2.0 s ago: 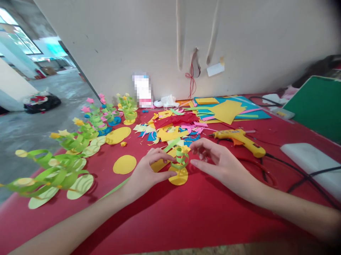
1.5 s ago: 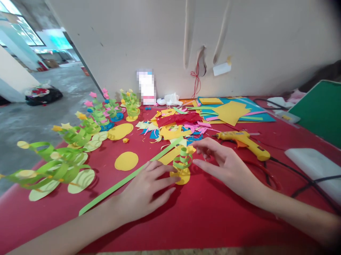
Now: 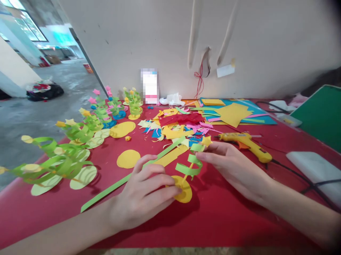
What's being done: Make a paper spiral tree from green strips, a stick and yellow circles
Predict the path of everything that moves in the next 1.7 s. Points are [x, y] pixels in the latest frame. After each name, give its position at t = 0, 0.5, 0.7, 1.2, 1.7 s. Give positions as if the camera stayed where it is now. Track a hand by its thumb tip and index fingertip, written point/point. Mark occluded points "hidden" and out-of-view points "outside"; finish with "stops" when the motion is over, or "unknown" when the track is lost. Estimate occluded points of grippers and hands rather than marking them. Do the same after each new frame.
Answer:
green spiral paper tree with yellow base and star: [191, 169] [197, 176] [198, 182] [196, 190] [197, 193]
left hand: [172, 189]/[179, 192] [162, 196]/[171, 205] [168, 202]/[165, 223] [176, 221]/[181, 216] [175, 216]/[185, 217]
right hand: [197, 155]/[199, 157] [207, 156]/[208, 156] [209, 157]/[212, 156] [207, 162]/[211, 160] [208, 169]/[206, 165]

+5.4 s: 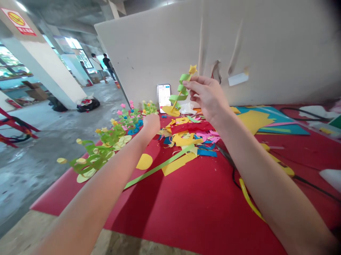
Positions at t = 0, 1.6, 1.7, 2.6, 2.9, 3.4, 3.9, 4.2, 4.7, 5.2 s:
green spiral paper tree with yellow base and star: [181, 91] [184, 87] [185, 86] [184, 87] [183, 88] [166, 114] [145, 125] stops
stack of large yellow paper circles: hidden [170, 118] [168, 119] [149, 129] [151, 135] [161, 185] [152, 183] [150, 182] [150, 182] [151, 178]
left hand: [163, 123]/[160, 120] [174, 112]/[171, 110] unknown
right hand: [182, 81]/[186, 87] [188, 78]/[191, 80] [188, 78]/[192, 79] [187, 78]/[188, 81] [187, 78]/[188, 81] [163, 106]/[165, 104] [141, 117]/[143, 117] [141, 119]/[144, 118] [142, 119]/[144, 118] [156, 151]/[159, 159]

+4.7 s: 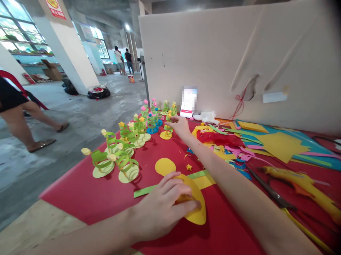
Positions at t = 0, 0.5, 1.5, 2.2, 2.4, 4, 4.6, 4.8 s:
stack of large yellow paper circles: [192, 200] [189, 193] [229, 162] [222, 163] [227, 168] [257, 152] [251, 203] [253, 204]
stack of small yellow paper circles: [165, 167] [165, 167] [165, 167] [165, 167] [165, 167] [165, 167] [166, 168] [172, 164]
left hand: [185, 201]/[199, 204] [181, 196]/[201, 198] [227, 176]/[219, 155] [223, 155]/[218, 158] [225, 158]/[221, 160] [166, 156]/[177, 153] [164, 169]/[167, 164] [170, 161]/[168, 161]
right hand: [167, 119]/[168, 118] [191, 160]/[190, 168] [242, 160]/[236, 163] [267, 141]/[259, 154] [242, 160]/[234, 156] [263, 146]/[256, 143] [247, 195]/[251, 193] [250, 195]/[245, 191]

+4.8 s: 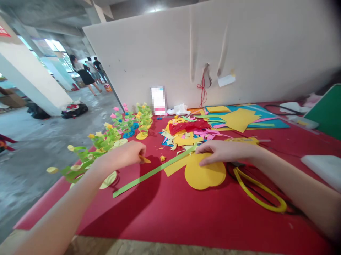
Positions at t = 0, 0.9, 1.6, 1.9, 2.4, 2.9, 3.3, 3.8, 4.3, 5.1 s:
stack of large yellow paper circles: [205, 171] [214, 170] [150, 158] [132, 155] [131, 146] [163, 130] [171, 120] [157, 128] [163, 126] [175, 122]
stack of small yellow paper circles: [145, 160] [179, 208] stops
left hand: [142, 158]/[141, 158] [164, 158]/[166, 158] [186, 238]/[194, 230] stops
right hand: [201, 165]/[201, 164] [209, 165]/[211, 163] unknown

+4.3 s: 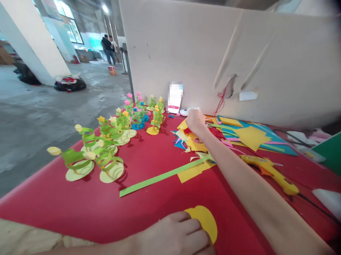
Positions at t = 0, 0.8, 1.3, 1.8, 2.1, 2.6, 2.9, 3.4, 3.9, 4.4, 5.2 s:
stack of large yellow paper circles: [181, 126] [196, 125] [218, 129] [207, 135] [207, 137] [195, 161] [173, 158] [169, 163] [170, 163] [248, 213] [250, 218]
stack of small yellow paper circles: [204, 222] [204, 222] [204, 222] [204, 222] [204, 222] [204, 222] [204, 222] [204, 222] [204, 222] [205, 231] [194, 224]
long green paper strip: [165, 175] [165, 175] [165, 175] [200, 191] [197, 186] [178, 195] stops
left hand: outside/[210, 252] outside/[211, 252] outside/[209, 247] [206, 245]/[212, 240] [194, 213]/[202, 207] [181, 180]/[176, 165] [170, 161]/[166, 143] [167, 167]/[168, 149] [165, 166]/[166, 149] [184, 243]/[209, 230] [184, 237]/[196, 220]

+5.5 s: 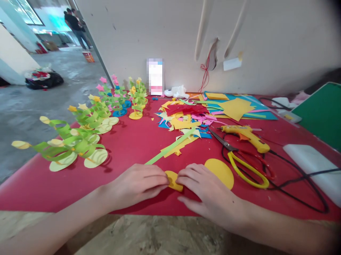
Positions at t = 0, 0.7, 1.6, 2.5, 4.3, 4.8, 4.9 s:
stack of large yellow paper circles: [220, 174] [220, 174] [220, 174] [217, 174] [239, 105] hidden hidden
stack of small yellow paper circles: [174, 181] [177, 178] [137, 129] [126, 131] stops
left hand: [161, 187]/[171, 185] [166, 184]/[172, 172] [166, 202]/[157, 210] [168, 205]/[160, 211] unknown
right hand: [180, 197]/[176, 184] [186, 183]/[182, 179] [141, 128]/[144, 130] [221, 173]/[213, 157] [228, 98]/[228, 99] [217, 115]/[215, 111] [217, 114]/[214, 109]

